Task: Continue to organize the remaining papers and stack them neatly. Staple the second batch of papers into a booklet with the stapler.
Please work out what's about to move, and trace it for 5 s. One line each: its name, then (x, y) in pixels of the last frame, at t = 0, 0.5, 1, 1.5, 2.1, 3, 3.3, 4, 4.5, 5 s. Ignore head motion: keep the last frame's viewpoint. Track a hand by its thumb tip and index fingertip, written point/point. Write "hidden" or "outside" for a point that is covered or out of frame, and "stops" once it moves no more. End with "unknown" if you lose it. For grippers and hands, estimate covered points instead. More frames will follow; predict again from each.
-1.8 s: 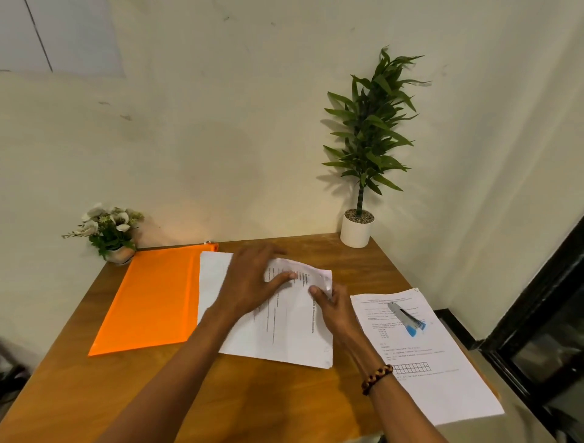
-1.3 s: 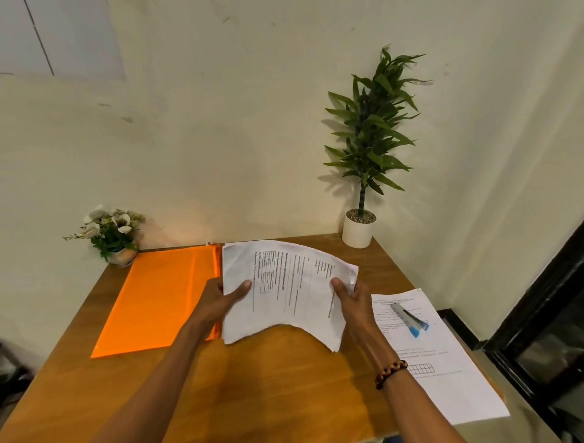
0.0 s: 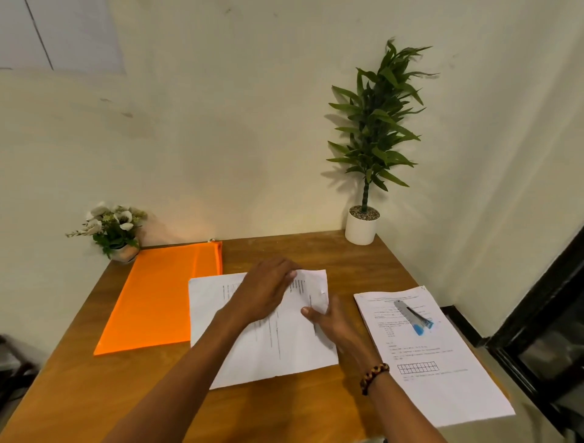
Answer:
white printed paper stack with a table: (265, 329) (258, 344) (277, 358) (290, 359) (319, 361) (308, 368) (307, 371) (304, 375) (310, 382) (311, 388)
blue and silver stapler: (413, 316) (413, 316) (413, 316) (413, 316) (405, 309) (377, 313) (373, 316) stops
left hand: (295, 273)/(299, 269) (298, 286)/(299, 295) (315, 299)/(313, 307) (340, 305)/(338, 314) (371, 312)/(372, 318) (365, 323)/(364, 331) (364, 324)/(361, 334) (363, 328)/(363, 338) (364, 327)/(362, 339) (375, 321)/(370, 333)
right hand: (296, 305)/(309, 295) (308, 297)/(310, 293) (323, 303)/(328, 305) (351, 301)/(352, 307) (400, 315)/(411, 306) (375, 304)/(375, 312) (370, 306)/(371, 316) (370, 307)/(372, 319) (375, 307)/(373, 315) (370, 308)/(369, 313)

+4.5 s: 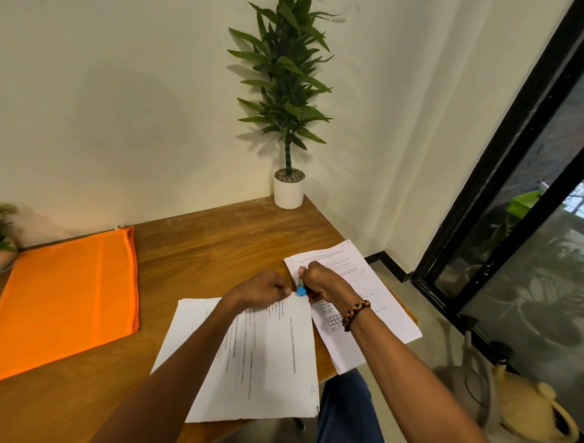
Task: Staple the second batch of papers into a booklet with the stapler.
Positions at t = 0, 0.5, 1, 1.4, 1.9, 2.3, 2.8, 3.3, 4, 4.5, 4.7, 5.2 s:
white printed paper stack with a table: (241, 356) (243, 361) (243, 364) (242, 367) (241, 363) (252, 348) (281, 328) (337, 302) (344, 294) (343, 302) (340, 302) (277, 287)
blue and silver stapler: (301, 284) (299, 281) (294, 276) (285, 275) (292, 263) (297, 264) (339, 255) (380, 247) (372, 239) (373, 250) (368, 251) (304, 242)
left hand: (292, 290)/(289, 303) (301, 282)/(298, 295) (294, 300)/(291, 297) (284, 299)/(279, 299) (279, 291)/(281, 284) (268, 277)/(269, 275) (263, 263)/(268, 260) (279, 264)/(278, 266) (305, 259)/(293, 256) (310, 269)/(308, 265) (305, 271)/(312, 263) (242, 260)/(232, 254)
right hand: (303, 268)/(303, 276) (298, 270)/(298, 275) (275, 271)/(291, 285) (276, 289)/(290, 291) (285, 264)/(288, 268) (291, 262)/(297, 265) (321, 263)/(316, 271) (369, 249)/(372, 260) (372, 259)/(379, 248) (374, 267)/(380, 262) (370, 270)/(374, 263) (309, 254)/(313, 248)

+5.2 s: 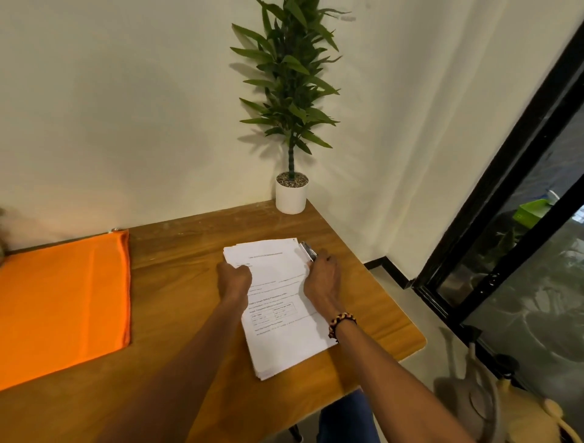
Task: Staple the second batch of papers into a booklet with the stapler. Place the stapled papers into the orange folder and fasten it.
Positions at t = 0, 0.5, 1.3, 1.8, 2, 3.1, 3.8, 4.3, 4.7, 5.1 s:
white printed paper stack with a table: (279, 301) (239, 293) (240, 294) (240, 294) (240, 294) (240, 294) (240, 292) (225, 284) (207, 303) (206, 333)
blue and silver stapler: (309, 253) (262, 258) (262, 266) (262, 266) (262, 266) (262, 266) (261, 260) (289, 254) (297, 259) (297, 259)
orange zip folder: (57, 301) (57, 301) (8, 371) (34, 399) (47, 411) (71, 393) stops
left hand: (243, 270)/(233, 263) (207, 264)/(197, 254) (129, 322)/(135, 314) (136, 340)/(135, 314) (138, 326)/(132, 302) (175, 301)/(171, 292) (212, 259)/(198, 249) (194, 265)/(197, 261) (173, 281)/(174, 273) (168, 302)/(172, 292)
right hand: (314, 265)/(318, 259) (270, 267)/(275, 263) (145, 327)/(143, 315) (142, 356)/(145, 347) (148, 351)/(149, 348) (206, 267)/(202, 269) (270, 270)/(263, 259) (291, 262)/(293, 254) (229, 264)/(225, 263) (233, 297)/(236, 273)

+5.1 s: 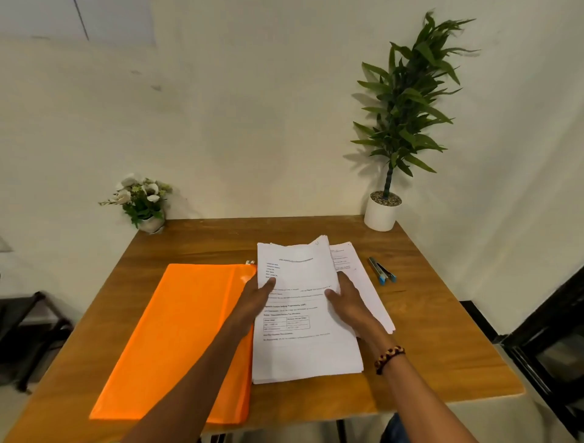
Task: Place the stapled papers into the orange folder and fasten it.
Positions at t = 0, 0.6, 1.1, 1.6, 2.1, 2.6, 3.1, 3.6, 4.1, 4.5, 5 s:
white printed paper stack with a table: (302, 309) (321, 329) (317, 347) (295, 334) (276, 342) (256, 322) (219, 340) (192, 346) (181, 344) (180, 340) (181, 337)
orange zip folder: (187, 333) (195, 332) (195, 327) (194, 336) (184, 336) (199, 332) (204, 336) (208, 339) (207, 335) (205, 336) (201, 337)
left hand: (275, 277)/(277, 271) (256, 313)/(241, 299) (239, 303)/(235, 303) (246, 297)/(242, 301) (175, 310)/(169, 302) (169, 319)/(168, 302) (162, 311)/(165, 303) (156, 305)/(156, 300) (179, 317)/(162, 301) (172, 311)/(160, 299) (171, 323)/(151, 298)
right hand: (325, 286)/(329, 267) (346, 310)/(345, 292) (338, 317)/(338, 297) (312, 303)/(310, 283) (292, 308)/(291, 288) (282, 292)/(286, 283) (247, 310)/(256, 291) (227, 326)/(220, 315) (223, 315)/(220, 314) (226, 309)/(220, 312) (239, 320)/(231, 316)

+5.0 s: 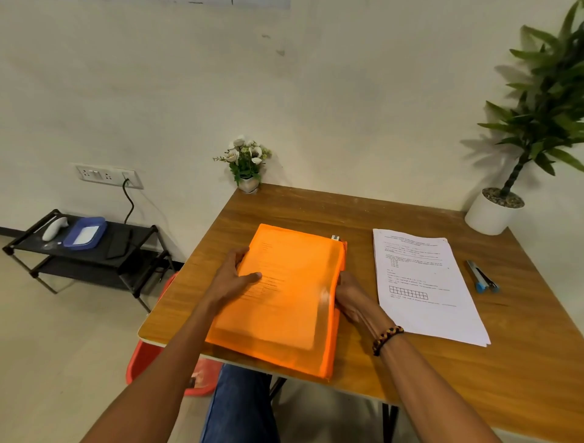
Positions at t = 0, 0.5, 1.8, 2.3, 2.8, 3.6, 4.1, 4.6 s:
white printed paper stack with a grid: (423, 284) (423, 284) (423, 286) (395, 281) (396, 290) (402, 311) (388, 315) (393, 306)
left hand: (262, 275)/(247, 249) (277, 278)/(271, 255) (393, 266)/(390, 260) (373, 263)/(372, 258) (357, 257)/(366, 268) (329, 262)/(327, 265) (325, 253)/(323, 254) (325, 246)/(323, 244)
right hand: (320, 288)/(314, 283) (330, 267)/(334, 252) (438, 289)/(467, 284) (423, 277)/(440, 281) (429, 279)/(429, 268) (436, 298)/(433, 295) (416, 289)/(411, 286) (424, 281)/(419, 276)

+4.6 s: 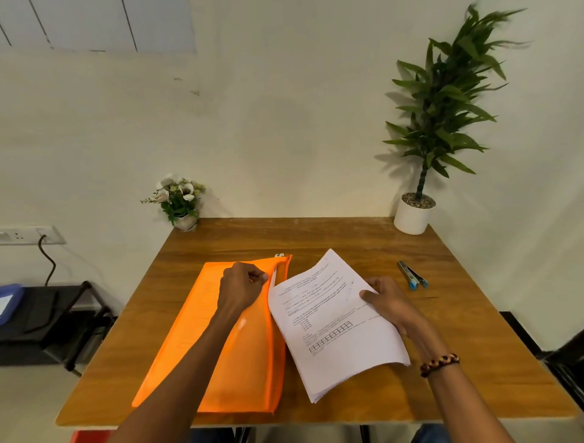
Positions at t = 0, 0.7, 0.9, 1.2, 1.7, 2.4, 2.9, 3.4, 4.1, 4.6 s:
white printed paper stack with a grid: (335, 322) (318, 329) (316, 331) (307, 322) (300, 314) (300, 309) (284, 313) (283, 313) (266, 323) (243, 329)
orange zip folder: (224, 331) (222, 334) (223, 333) (218, 332) (214, 324) (212, 322) (217, 328) (214, 329) (222, 328) (224, 330)
left hand: (265, 274)/(263, 273) (265, 279)/(267, 277) (263, 276)/(268, 276) (266, 296)/(266, 274) (276, 335)/(259, 293) (255, 303)/(254, 311) (260, 294)/(258, 297) (196, 304)/(182, 294) (204, 304)/(190, 292) (193, 296)/(188, 288)
right hand: (358, 291)/(354, 288) (336, 296)/(330, 287) (332, 292)/(329, 294) (332, 297)/(328, 294) (329, 290)/(325, 286) (331, 293)/(328, 289) (314, 297)/(313, 294) (313, 301)/(311, 297) (295, 303)/(290, 297) (278, 310)/(270, 309)

